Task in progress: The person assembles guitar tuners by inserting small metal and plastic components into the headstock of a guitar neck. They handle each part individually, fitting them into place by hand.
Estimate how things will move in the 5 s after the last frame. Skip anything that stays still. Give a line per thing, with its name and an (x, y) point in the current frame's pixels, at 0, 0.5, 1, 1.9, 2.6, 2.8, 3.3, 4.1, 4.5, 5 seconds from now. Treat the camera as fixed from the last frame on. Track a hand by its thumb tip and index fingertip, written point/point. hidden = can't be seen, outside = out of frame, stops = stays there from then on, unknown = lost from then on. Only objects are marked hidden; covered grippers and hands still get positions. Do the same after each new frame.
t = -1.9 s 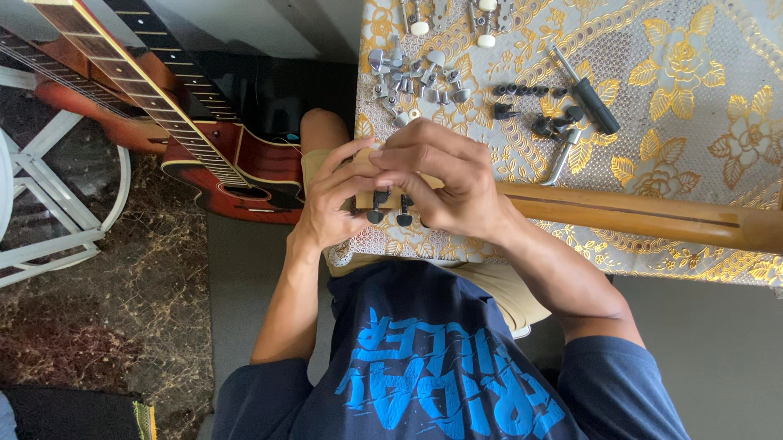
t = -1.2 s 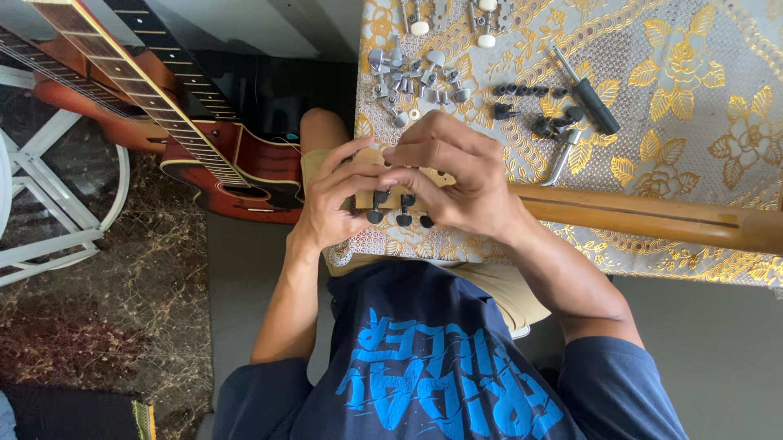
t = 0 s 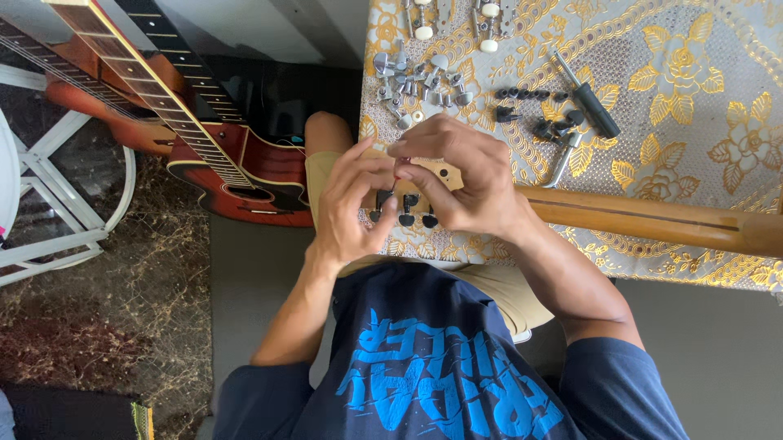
right hand: (396, 162)/(390, 157) (392, 168)/(383, 163) (392, 164)/(392, 153) (399, 155)/(392, 138) (400, 158)/(391, 143) (391, 167)/(390, 150) (395, 157)/(388, 143) (397, 154)/(389, 145) (391, 157)/(387, 140) (400, 152)/(386, 149)

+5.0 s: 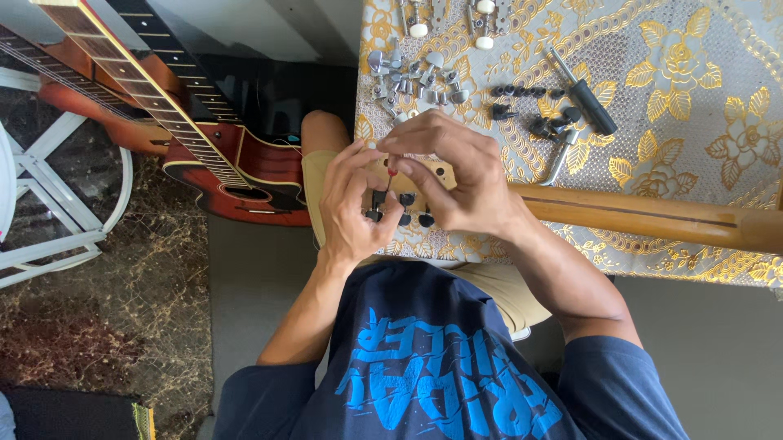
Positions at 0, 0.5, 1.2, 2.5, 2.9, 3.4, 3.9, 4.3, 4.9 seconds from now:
right hand: (395, 152)/(381, 149) (394, 159)/(388, 148) (393, 154)/(381, 148) (385, 164)/(384, 156) (381, 168)/(386, 154) (396, 158)/(381, 152) (388, 164)/(384, 144) (388, 168)/(384, 148) (390, 158)/(384, 144)

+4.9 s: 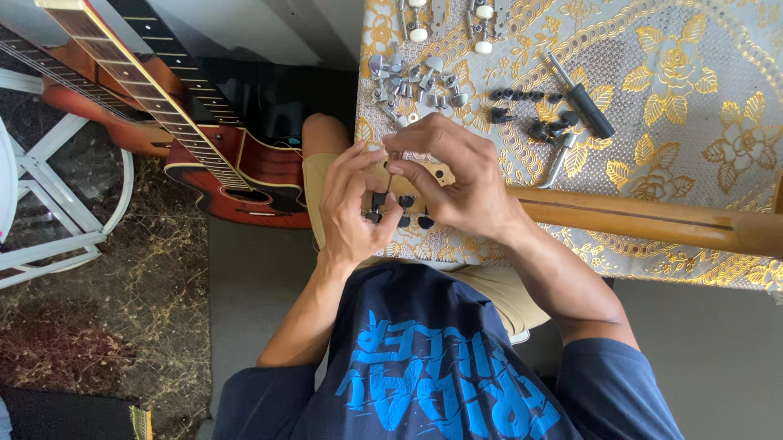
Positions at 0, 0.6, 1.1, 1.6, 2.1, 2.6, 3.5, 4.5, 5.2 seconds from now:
small red-handled screwdriver: (393, 170) (393, 171) (394, 167) (394, 169) (394, 169) (392, 170) (394, 170) (463, 126) (406, 206)
left hand: (390, 196)/(384, 195) (390, 196)/(384, 194) (391, 196)/(385, 195) (390, 196)/(384, 195) (391, 196)/(385, 195) (392, 197)/(385, 195) (390, 196)/(384, 195) (393, 198)/(385, 193) (383, 223)/(378, 188)
right hand: (390, 159)/(384, 145) (397, 158)/(385, 141) (389, 166)/(385, 141) (388, 162)/(386, 140) (392, 162)/(385, 145) (390, 159)/(386, 140) (393, 160)/(392, 138) (466, 138)/(458, 101) (395, 208)/(395, 202)

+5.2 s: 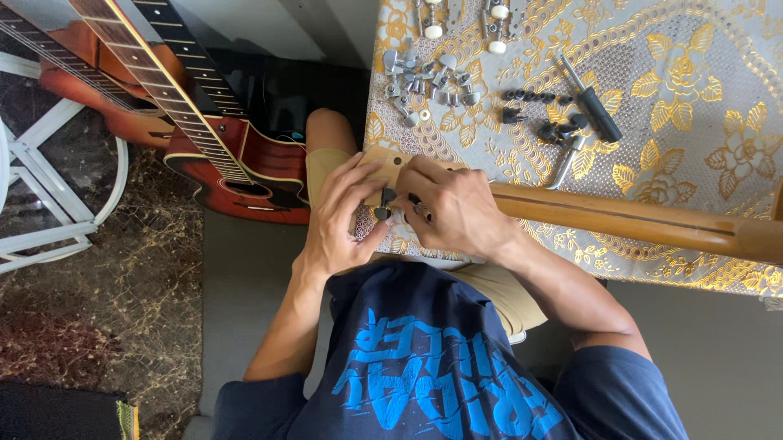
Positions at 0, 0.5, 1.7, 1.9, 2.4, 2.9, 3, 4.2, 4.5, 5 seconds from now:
small red-handled screwdriver: (416, 203) (414, 202) (416, 198) (421, 198) (452, 199) (474, 206) (487, 219) (578, 55) (570, 67) (557, 87)
black guitar tuner: (385, 203) (385, 203) (385, 203) (384, 203) (393, 202) (410, 195) (419, 199) (516, 160) (538, 151) (524, 153)
left hand: (392, 219)/(388, 184) (390, 213)/(389, 187) (397, 227)/(389, 186) (394, 225)/(388, 184) (401, 227)/(396, 183) (410, 220)/(416, 174) (417, 221)/(427, 179) (412, 183)/(415, 170) stops
right hand: (405, 205)/(405, 199) (405, 203)/(403, 199) (412, 188)/(386, 183) (415, 184)/(396, 184) (417, 186)/(409, 191) (443, 185)/(434, 188) (453, 195)/(447, 197) (601, 78)/(610, 82) (562, 129)/(576, 121) (543, 124)/(545, 119)

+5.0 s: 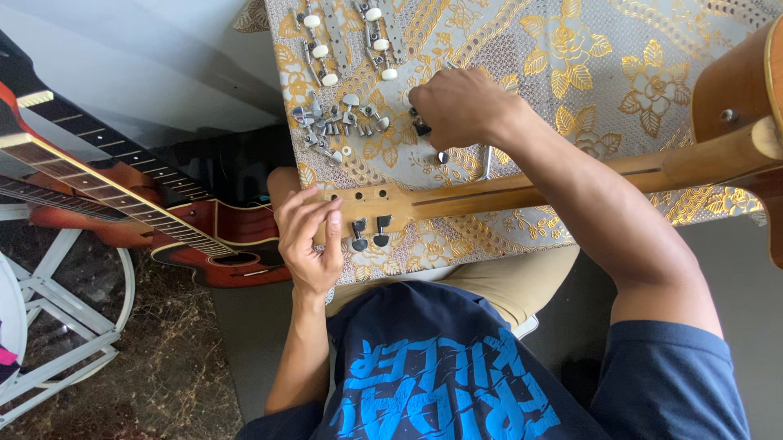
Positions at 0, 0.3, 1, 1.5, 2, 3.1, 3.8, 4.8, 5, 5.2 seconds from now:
small red-handled screwdriver: (434, 93) (431, 105) (351, 189) (347, 198) (346, 197) (339, 189) hidden hidden hidden (340, 193)
left hand: (336, 213)/(340, 203) (334, 214)/(340, 204) (379, 248)/(357, 215) (378, 248)/(360, 215) (381, 247)/(359, 214) (373, 230)/(356, 221) stops
right hand: (448, 124)/(446, 120) (422, 116)/(435, 102) (344, 200)/(334, 185) (343, 207)/(335, 193) (343, 208)/(335, 185) (335, 191)/(329, 187) (332, 189)/(324, 192) (329, 189)/(319, 192) (331, 200)/(327, 192) (329, 194)/(318, 187)

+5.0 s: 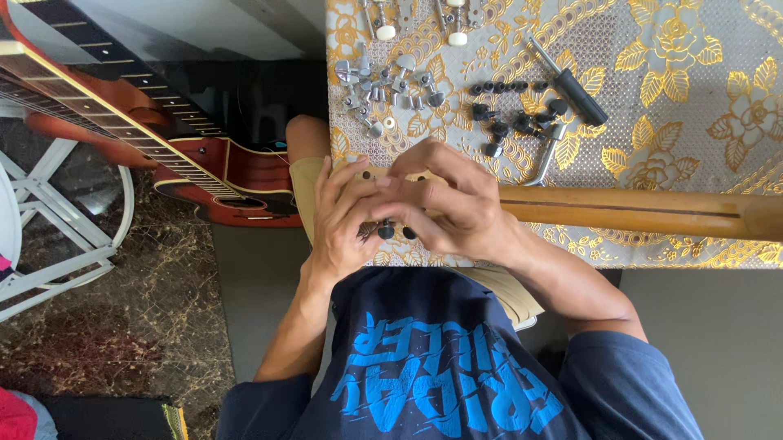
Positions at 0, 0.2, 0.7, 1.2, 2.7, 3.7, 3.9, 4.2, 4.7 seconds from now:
right hand: (383, 200)/(380, 190) (383, 194)/(372, 185) (383, 195)/(373, 194) (381, 198)/(379, 188) (388, 209)/(379, 210) (392, 202)/(390, 195) (395, 201)/(389, 200) (390, 209)/(384, 211) (391, 208)/(390, 201)

